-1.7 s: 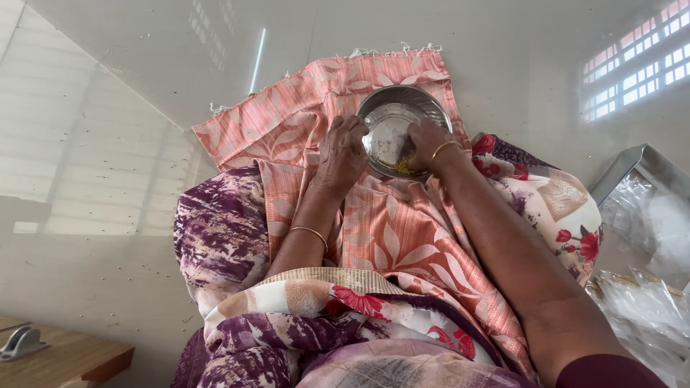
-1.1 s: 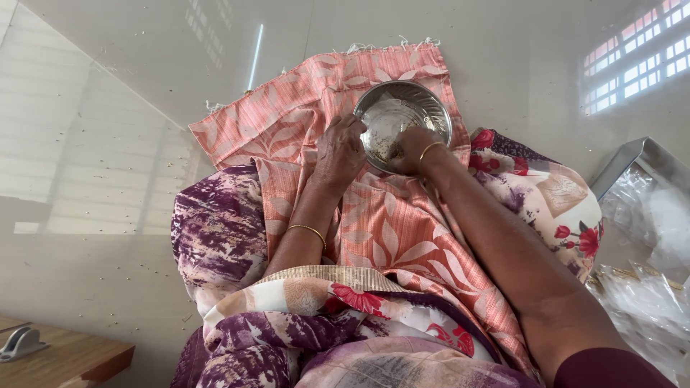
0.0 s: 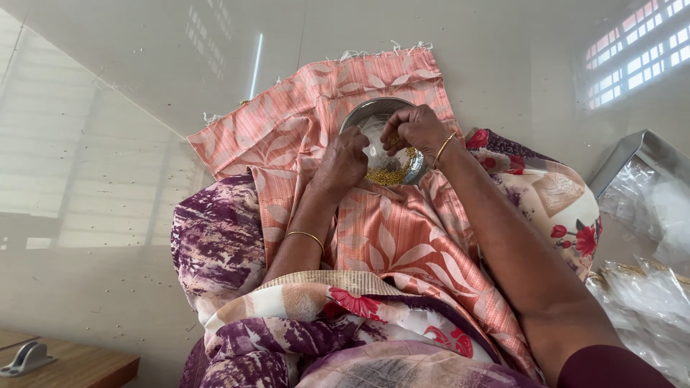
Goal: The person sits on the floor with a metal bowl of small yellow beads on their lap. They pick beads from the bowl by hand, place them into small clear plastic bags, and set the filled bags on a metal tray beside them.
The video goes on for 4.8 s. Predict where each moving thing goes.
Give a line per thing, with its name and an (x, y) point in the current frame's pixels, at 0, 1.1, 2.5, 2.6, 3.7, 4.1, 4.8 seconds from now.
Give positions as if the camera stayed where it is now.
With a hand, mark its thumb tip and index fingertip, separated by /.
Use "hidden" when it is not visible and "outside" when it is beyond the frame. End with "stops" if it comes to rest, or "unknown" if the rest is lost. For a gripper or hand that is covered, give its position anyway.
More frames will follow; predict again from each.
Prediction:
small clear plastic bag: (375, 147) (387, 161) (605, 185) hidden hidden hidden hidden
small clear plastic bag: hidden hidden hidden hidden (453, 111) (378, 129) (377, 129)
left hand: (358, 153)/(364, 149) (385, 147)/(376, 150) (377, 168)/(376, 164) (378, 168)/(376, 162) (388, 186)/(387, 179) (393, 188)/(392, 180) (360, 127)/(358, 136)
right hand: (399, 134)/(385, 134) (393, 145)/(390, 144) (622, 168)/(614, 169) (624, 210)/(618, 205) (465, 110)/(461, 100) (390, 135)/(396, 115) (393, 112)/(392, 113)

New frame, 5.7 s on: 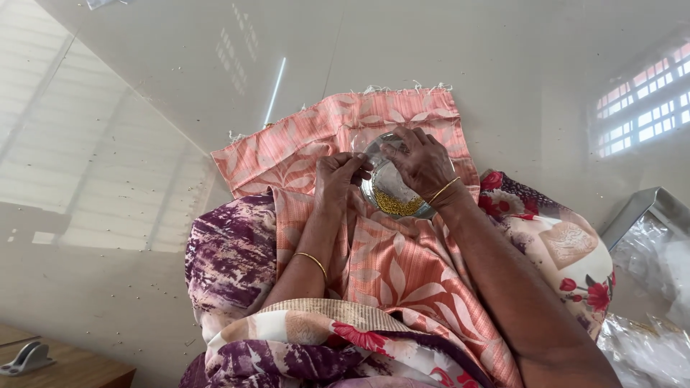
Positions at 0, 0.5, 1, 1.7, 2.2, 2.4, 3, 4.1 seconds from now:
small clear plastic bag: (374, 152) (391, 157) (387, 171) (387, 172) (393, 173) (390, 169) (389, 165) (393, 170)
left hand: (362, 154)/(367, 160) (376, 163)/(372, 170) (383, 162)/(376, 174) (369, 170)/(374, 163) (365, 164)/(380, 157) (363, 163)/(373, 152) (364, 165)/(369, 159) (367, 169)/(375, 162)
right hand: (391, 155)/(380, 146) (407, 138)/(403, 128) (382, 180)/(385, 161) (404, 158)/(404, 159) (422, 165)/(413, 168) (413, 180)/(403, 177) (401, 190)/(395, 190) (401, 213)/(401, 205)

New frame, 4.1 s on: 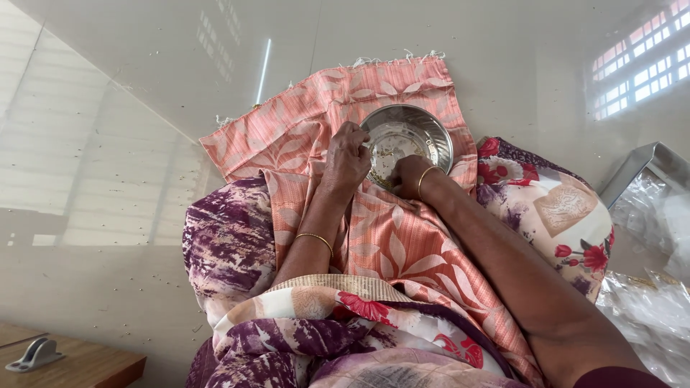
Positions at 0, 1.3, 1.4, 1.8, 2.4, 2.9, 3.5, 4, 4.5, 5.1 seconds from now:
small clear plastic bag: (385, 147) (388, 162) (387, 163) (389, 164) (387, 155) (386, 148) (382, 158) (381, 154) (396, 162) (404, 154)
left hand: (359, 147)/(366, 140) (383, 163)/(377, 147) (382, 162)/(378, 147) (377, 159)/(381, 146) (370, 152)/(382, 141) (379, 132)/(373, 125) (370, 138)/(371, 144) (374, 135)/(376, 145) (385, 151)/(385, 146) (391, 154)/(390, 151)
right hand: (395, 191)/(395, 184) (407, 134)/(388, 139) (400, 138)/(385, 140) (403, 138)/(383, 142) (397, 135)/(386, 131) (397, 142)/(395, 140) (393, 148)/(391, 145) (385, 152)/(383, 152) (395, 137)/(390, 138) (411, 131)/(407, 137)

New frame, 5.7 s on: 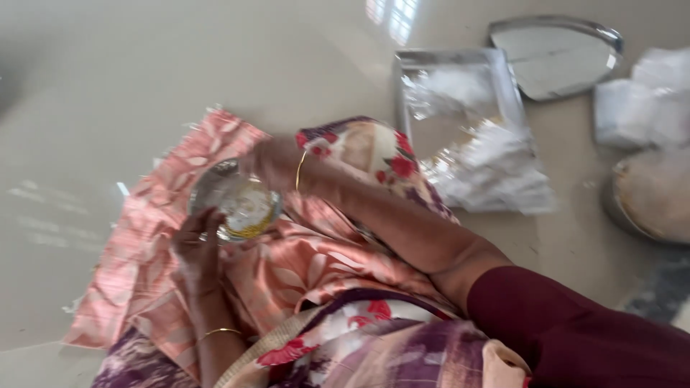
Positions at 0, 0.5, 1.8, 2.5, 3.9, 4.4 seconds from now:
small clear plastic bag: (233, 188) (441, 160) hidden hidden hidden hidden
small clear plastic bag: hidden hidden (449, 91) (436, 88) (212, 214) (212, 215)
left hand: (221, 216)/(215, 208) (222, 220)/(221, 215) (225, 226)/(222, 221) (219, 231)/(215, 227) (188, 216)/(195, 217) (181, 213)/(185, 220)
right hand: (261, 174)/(254, 170) (436, 132)/(434, 132) (450, 104)/(461, 88) (461, 72)/(456, 77) (208, 192)/(205, 193) (212, 201)/(221, 200)

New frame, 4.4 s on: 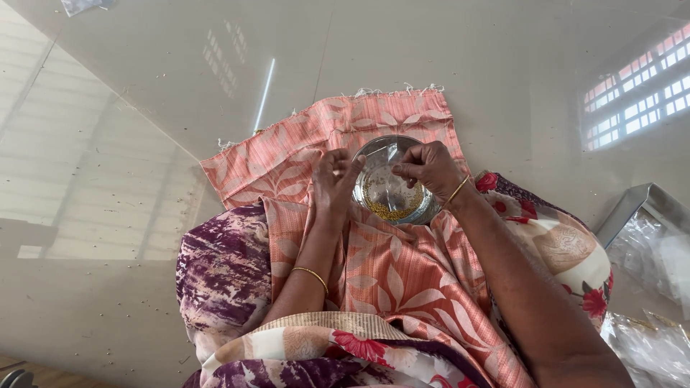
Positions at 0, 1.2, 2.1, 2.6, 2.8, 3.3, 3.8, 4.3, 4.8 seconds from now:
small clear plastic bag: (381, 179) (380, 187) (388, 166) (382, 165) (378, 168) (397, 175) (385, 177) (408, 161) (406, 162)
left hand: (364, 158)/(356, 165) (366, 169)/(364, 172) (371, 175)/(382, 173) (356, 161)/(367, 150) (352, 155)/(361, 156) (336, 158)/(340, 153) (359, 169)/(345, 163) (352, 163)/(351, 161) (351, 169)/(348, 163)
right hand: (392, 169)/(397, 173) (385, 176)/(390, 171) (402, 158)/(410, 162) (405, 160)/(412, 155) (401, 189)/(399, 165) (402, 170)/(408, 167) (397, 183)/(396, 175) (422, 151)/(424, 149) (417, 147)/(417, 134)

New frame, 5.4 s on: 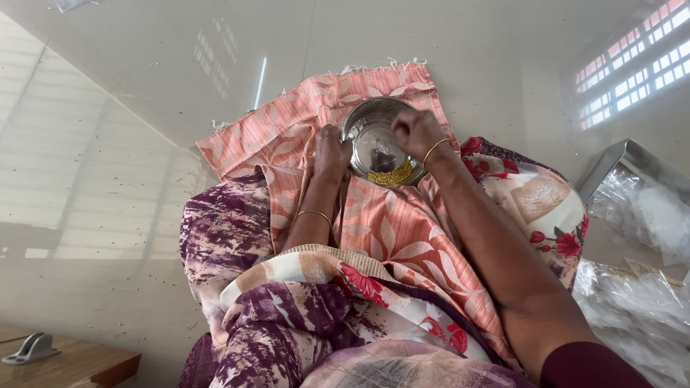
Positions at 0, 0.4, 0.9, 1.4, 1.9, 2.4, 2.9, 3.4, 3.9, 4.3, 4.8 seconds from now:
small clear plastic bag: (375, 138) (370, 136) (372, 134) (369, 135) (380, 142) (379, 155) (380, 155) (380, 156) (373, 149) (377, 146) (383, 156)
pinch of yellow beads: hidden hidden (377, 167) (393, 156) (402, 148) (394, 133) (391, 138) (377, 152) (368, 159) (376, 156) (383, 166)
left hand: (344, 142)/(340, 140) (351, 137)/(346, 135) (352, 135)/(347, 130) (341, 121)/(337, 142) (361, 145)/(370, 143) (367, 155)/(372, 147) (382, 160)/(370, 151) (385, 163)/(370, 153) (371, 118)/(361, 143) (375, 139)/(367, 141) (384, 155)/(377, 142)
right hand: (402, 120)/(397, 124) (382, 162)/(397, 162) (368, 154)/(369, 161) (390, 143)/(384, 148) (395, 141)/(393, 140) (406, 131)/(390, 125) (402, 131)/(384, 131) (386, 138)/(385, 135) (395, 155)/(389, 141) (387, 151)/(385, 143) (391, 152)/(386, 152)

